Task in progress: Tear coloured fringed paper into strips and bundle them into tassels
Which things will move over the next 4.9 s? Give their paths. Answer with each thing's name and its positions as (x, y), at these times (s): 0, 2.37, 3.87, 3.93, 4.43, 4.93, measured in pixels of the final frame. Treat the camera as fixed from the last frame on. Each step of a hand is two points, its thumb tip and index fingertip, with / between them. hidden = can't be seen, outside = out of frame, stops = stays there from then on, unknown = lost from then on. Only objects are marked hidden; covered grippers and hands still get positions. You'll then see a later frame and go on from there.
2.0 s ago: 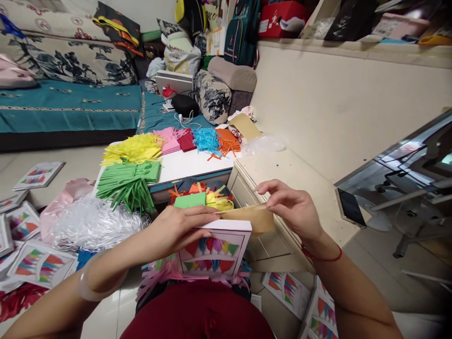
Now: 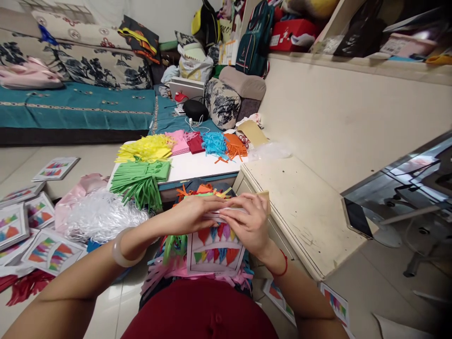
folded brown paper: (257, 199) (296, 179) (296, 179) (296, 179) (296, 179) hidden
green fringed paper sheet: (198, 204) (198, 204) (194, 208) (196, 207) (222, 191) hidden
left hand: (217, 224)/(232, 211) (193, 201)/(190, 202) (202, 200)/(202, 200) (202, 201)/(203, 199) (199, 199)/(193, 203) (249, 175)/(248, 154)
right hand: (223, 212)/(221, 213) (229, 205)/(225, 205) (215, 202)/(209, 192) (220, 200)/(212, 193) (251, 174)/(242, 166) unknown

